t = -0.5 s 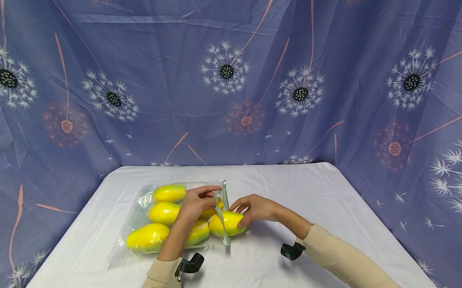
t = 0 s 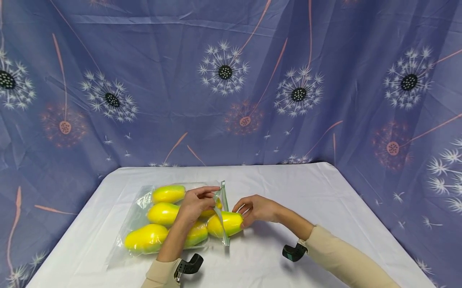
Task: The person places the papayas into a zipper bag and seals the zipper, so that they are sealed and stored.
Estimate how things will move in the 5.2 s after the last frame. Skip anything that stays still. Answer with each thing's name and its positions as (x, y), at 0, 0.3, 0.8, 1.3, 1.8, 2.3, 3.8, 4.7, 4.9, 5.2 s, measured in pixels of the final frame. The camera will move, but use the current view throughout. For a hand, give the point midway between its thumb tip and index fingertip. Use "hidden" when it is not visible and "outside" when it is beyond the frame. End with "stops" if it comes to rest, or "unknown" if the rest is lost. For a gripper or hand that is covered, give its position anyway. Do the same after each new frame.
yellow papaya: (224, 225) (220, 225) (216, 224) (214, 224) (218, 223) (214, 223) (207, 214) stops
right hand: (237, 222) (234, 223) (230, 223) (228, 222) (233, 221) (228, 223) (220, 209) (228, 203) (234, 200) (236, 199)

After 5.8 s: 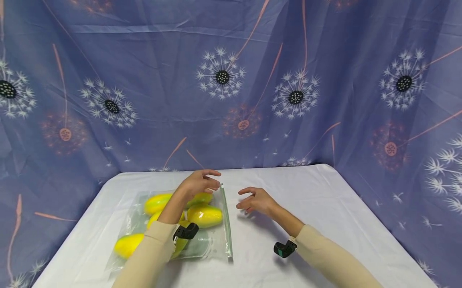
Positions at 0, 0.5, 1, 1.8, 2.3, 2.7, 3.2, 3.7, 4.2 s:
right hand: (238, 201) (232, 196) (228, 191) (223, 188) (223, 188) (223, 194) (225, 207) (225, 213) (226, 220)

